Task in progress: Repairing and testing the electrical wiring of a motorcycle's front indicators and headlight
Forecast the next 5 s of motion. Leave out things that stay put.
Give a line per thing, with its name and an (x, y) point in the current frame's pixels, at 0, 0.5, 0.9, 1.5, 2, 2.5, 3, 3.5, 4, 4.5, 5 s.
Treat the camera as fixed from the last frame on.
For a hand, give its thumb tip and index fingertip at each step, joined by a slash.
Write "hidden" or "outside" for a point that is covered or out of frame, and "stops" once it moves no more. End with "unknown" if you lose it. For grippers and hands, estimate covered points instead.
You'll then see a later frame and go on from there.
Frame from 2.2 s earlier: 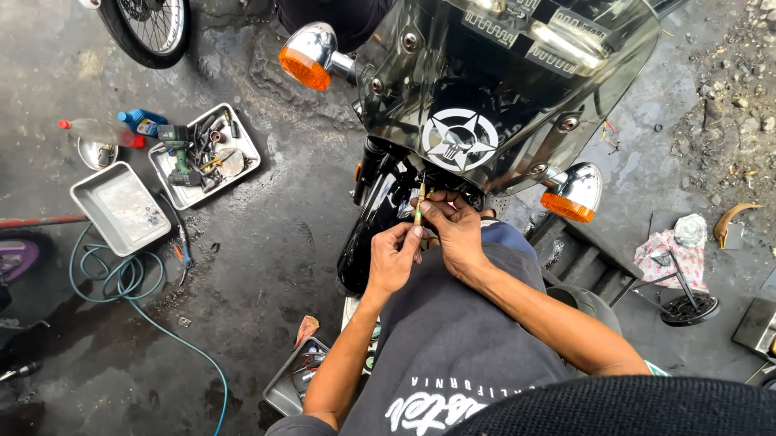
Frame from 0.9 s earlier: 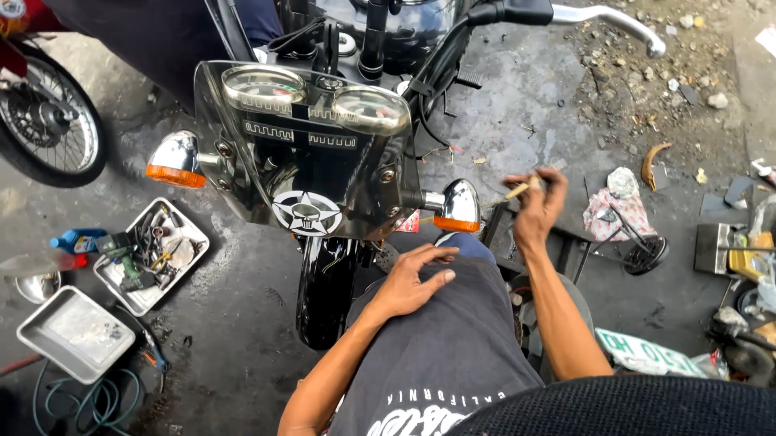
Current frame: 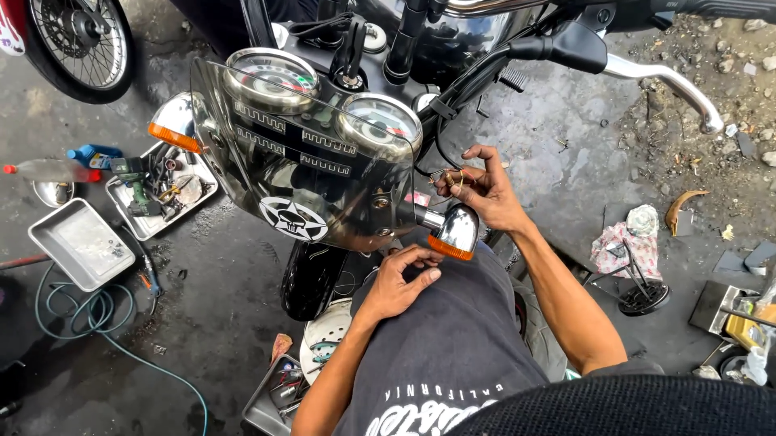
brass pen-style circuit tester: (456, 183) (457, 181) (456, 180) (490, 165) (487, 190) (470, 182) (475, 180) (480, 168) (480, 168) (518, 159) (475, 205)
left hand: (441, 271)/(442, 257) (437, 270)/(440, 255) (438, 271)/(440, 257) (433, 201)/(419, 166) (432, 183)/(423, 164) (435, 181)/(422, 163) (439, 177)/(428, 144) (437, 173)/(447, 160) (436, 174)/(443, 162) (445, 173)/(448, 164) (443, 183)/(440, 154)
right hand: (452, 190)/(463, 156) (454, 190)/(456, 147) (455, 191)/(456, 146) (481, 176)/(464, 160) (449, 186)/(452, 180) (438, 182)/(441, 180) (450, 169)/(449, 169) (447, 175)/(449, 173) (450, 170)/(454, 167) (507, 174)/(503, 148) (471, 208)/(476, 192)

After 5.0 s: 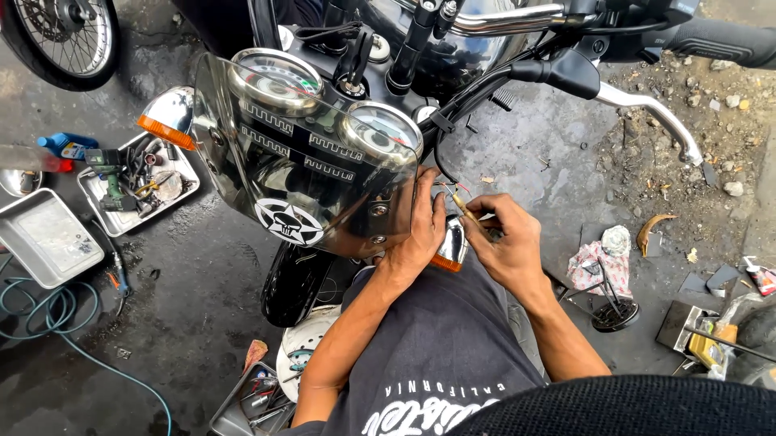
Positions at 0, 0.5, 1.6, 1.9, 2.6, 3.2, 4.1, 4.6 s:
brass pen-style circuit tester: (469, 216) (467, 217) (487, 203) (484, 203) (492, 202) (485, 237) (504, 224) (501, 220)
left hand: (440, 192)/(439, 163) (435, 196)/(436, 170) (453, 213)/(441, 197) (451, 206)/(447, 201) (458, 211)/(448, 190) (505, 240)/(509, 224) (512, 224)/(523, 215) (528, 233)/(518, 207)
right hand: (465, 218)/(471, 203) (463, 219)/(473, 206) (486, 204)/(471, 195) (488, 204)/(471, 196) (493, 203)/(472, 195) (574, 208)/(575, 193) (674, 15)/outside (651, 20)/(680, 13)

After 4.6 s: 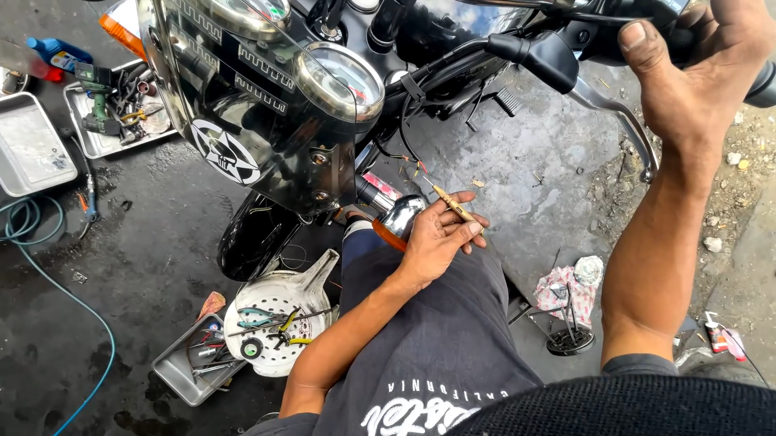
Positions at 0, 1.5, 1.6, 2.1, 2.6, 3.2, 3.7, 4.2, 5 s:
brass pen-style circuit tester: (456, 207) (441, 221) (440, 219) (437, 217) (438, 217) (438, 215) (444, 220) stops
left hand: (478, 225)/(475, 198) (462, 243)/(465, 218) (459, 238)/(464, 213) (457, 235)/(460, 207) (459, 235)/(462, 208) (459, 235)/(462, 207) (463, 239)/(467, 215) stops
right hand: (629, 13)/(663, 15) (623, 21)/outside (626, 21)/outside (624, 21)/outside (625, 13)/outside (626, 22)/(671, 2) (624, 19)/outside (626, 23)/outside (627, 24)/(662, 6)

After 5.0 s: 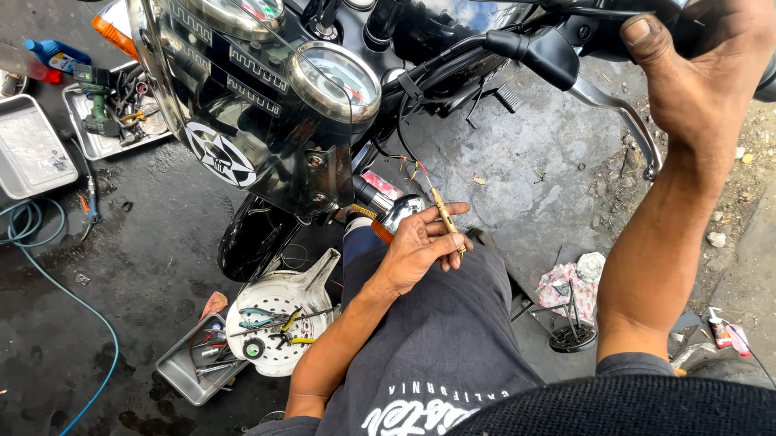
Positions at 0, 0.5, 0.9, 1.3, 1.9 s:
brass pen-style circuit tester: (445, 217) (446, 216) (445, 216) (445, 216) (390, 222)
left hand: (463, 238)/(469, 209) (464, 237)/(469, 207) (464, 238)/(469, 207) (464, 238)/(469, 207) (402, 220)/(410, 217)
right hand: (629, 14)/outside (632, 12)/(676, 1) (629, 12)/outside (632, 13)/(677, 11) (484, 197)/(483, 192)

